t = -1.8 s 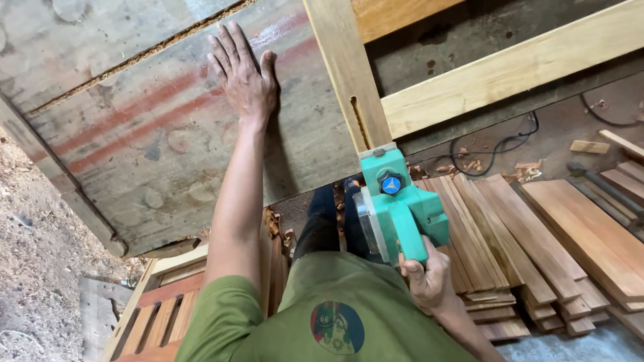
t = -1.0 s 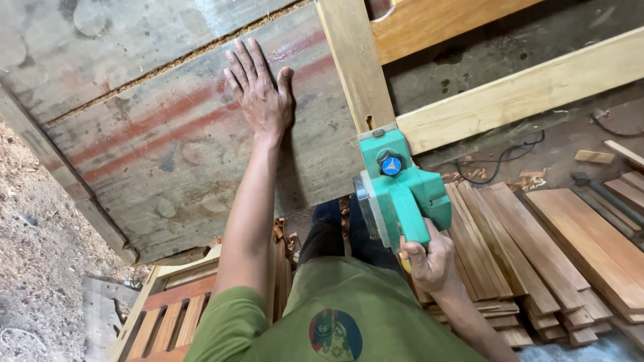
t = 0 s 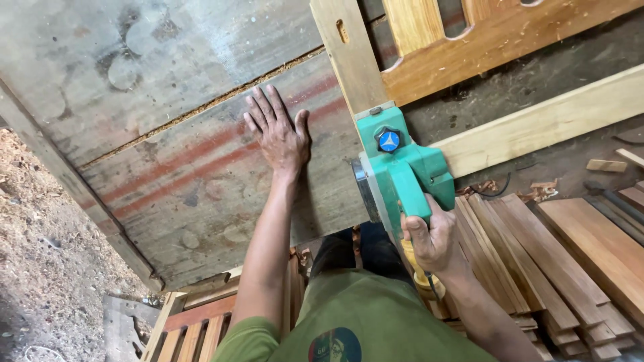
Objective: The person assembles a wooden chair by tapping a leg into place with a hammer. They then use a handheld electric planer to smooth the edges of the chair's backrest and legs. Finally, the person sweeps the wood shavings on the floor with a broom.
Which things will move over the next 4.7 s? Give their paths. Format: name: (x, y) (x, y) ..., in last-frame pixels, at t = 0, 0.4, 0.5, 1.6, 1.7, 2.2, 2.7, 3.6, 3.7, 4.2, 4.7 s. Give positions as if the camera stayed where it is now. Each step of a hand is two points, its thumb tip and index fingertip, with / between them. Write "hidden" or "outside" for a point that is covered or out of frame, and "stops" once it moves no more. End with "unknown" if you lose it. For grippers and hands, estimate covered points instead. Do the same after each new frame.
green electric hand planer: (402, 173) (393, 143) (391, 135) (354, 41) (351, 32) outside (455, 102) (412, 175) (405, 162) (383, 108) (361, 45)
right hand: (412, 215)/(397, 208) (400, 180)/(390, 184) (397, 172)/(388, 180) (350, 56)/(353, 96) (346, 46)/(351, 89) outside/(331, 41) (489, 138)/(450, 141) (427, 217)/(414, 225) (415, 209)/(405, 217) (384, 149)/(381, 165) (354, 77)/(356, 95)

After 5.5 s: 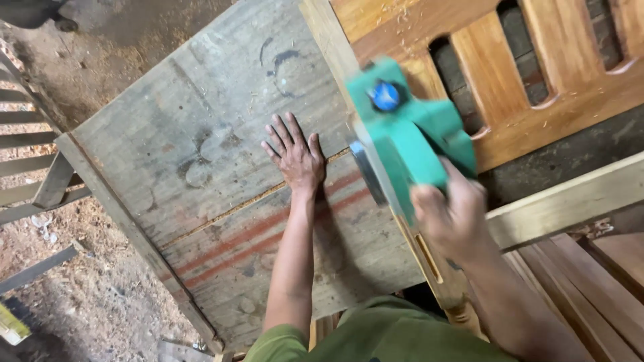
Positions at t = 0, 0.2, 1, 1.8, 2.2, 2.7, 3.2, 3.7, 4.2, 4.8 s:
green electric hand planer: (413, 141) (499, 221) (563, 324) (460, 210) (375, 112) (358, 81) (332, 34) outside (593, 139) (639, 346)
left hand: (314, 131)/(287, 111) (311, 130)/(285, 111) (393, 138)/(374, 108) (335, 61)/(291, 34) (296, 90)/(264, 72) (294, 89)/(262, 71) (292, 88)/(261, 72) (291, 89)/(260, 72) (289, 91)/(260, 73) (389, 148)/(372, 120)
right hand: (416, 183)/(419, 200) (531, 281)/(498, 291) outside/(574, 333) (482, 246)/(456, 229) (373, 133)/(381, 161) (351, 94)/(362, 122) (316, 31)/(334, 69) outside (635, 179)/(593, 201) outside

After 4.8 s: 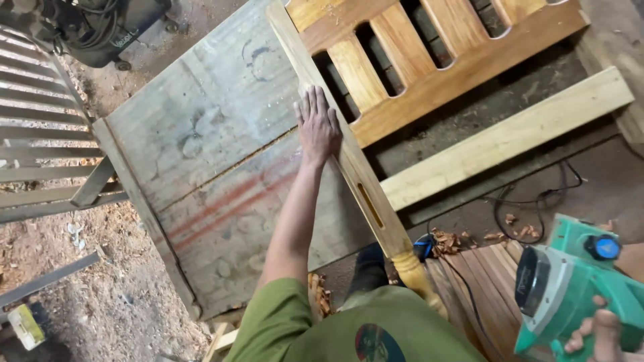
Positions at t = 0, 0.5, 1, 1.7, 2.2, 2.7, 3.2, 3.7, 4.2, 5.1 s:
green electric hand planer: (576, 287) (613, 338) outside outside outside (593, 269) (506, 269) (535, 271) (369, 200) (338, 135)
left hand: (333, 109)/(318, 88) (386, 203)/(364, 183) (401, 235)/(381, 211) (384, 215)/(368, 191) (365, 149)/(346, 135) (357, 145)/(343, 128) (365, 197)/(339, 185) (339, 205)/(327, 190) (297, 170)/(268, 163) (295, 169)/(267, 161)
right hand: (612, 299)/(605, 300) (636, 337)/(624, 347) outside outside outside (612, 288)/(600, 312) (547, 295)/(517, 274) (545, 285)/(524, 275) (367, 219)/(375, 232) (329, 153)/(338, 162)

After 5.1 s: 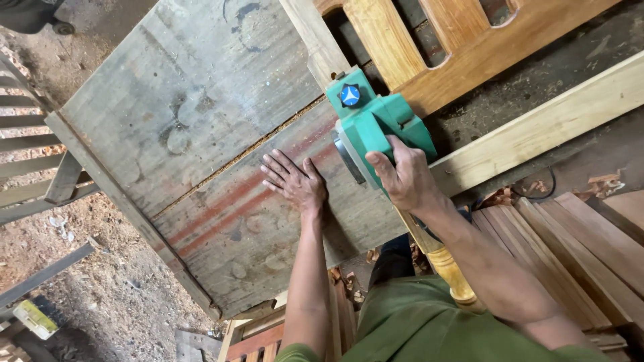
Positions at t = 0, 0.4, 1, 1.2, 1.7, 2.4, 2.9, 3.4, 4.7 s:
green electric hand planer: (378, 129) (364, 98) (610, 284) (637, 325) outside outside hidden hidden outside
left hand: (309, 158)/(276, 151) (309, 158)/(276, 151) (355, 121)/(336, 96) (387, 144)/(379, 118) (421, 185)/(407, 159) (436, 218)/(416, 195) (455, 202)/(413, 188) (475, 160)/(416, 181) outside
right hand: (371, 155)/(377, 160) (351, 123)/(360, 126) (635, 317)/(603, 313) outside/(640, 327) outside outside unknown

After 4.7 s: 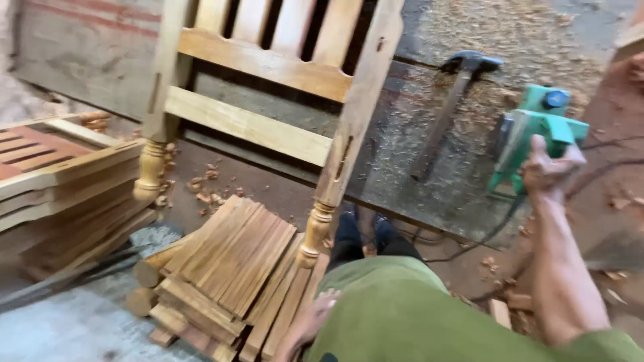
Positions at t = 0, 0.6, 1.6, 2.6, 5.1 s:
green electric hand planer: (535, 139) (527, 136) (530, 124) (607, 147) hidden
wooden chair back frame with turned legs: (264, 65) (255, 65) (242, 78) (262, 73) (196, 93)
left hand: (336, 300)/(340, 285) (319, 244)/(321, 258) (377, 86)/(363, 53) (367, 141)/(334, 116) outside
right hand: (533, 131)/(534, 147) (528, 131)/(528, 146) (516, 139)/(567, 134) (627, 132)/(613, 131) unknown

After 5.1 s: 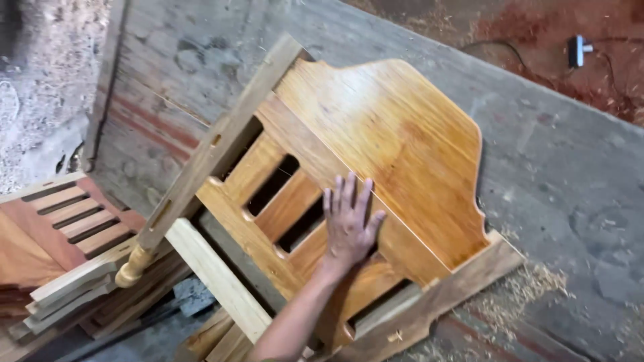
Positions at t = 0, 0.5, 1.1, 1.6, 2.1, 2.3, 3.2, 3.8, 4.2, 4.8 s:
wooden chair back frame with turned legs: (287, 266) (265, 253) (273, 259) (277, 250) (302, 272) (313, 271) (327, 256) (297, 262) (288, 262) (292, 261)
claw hammer with wooden handle: hidden hidden outside outside outside outside (299, 302) (281, 125) (269, 122) (269, 123)
left hand: (384, 214)/(364, 180) (349, 166)/(321, 133) (261, 288)/(231, 277) outside outside outside (236, 189)/(207, 161) (230, 170)/(226, 123) stops

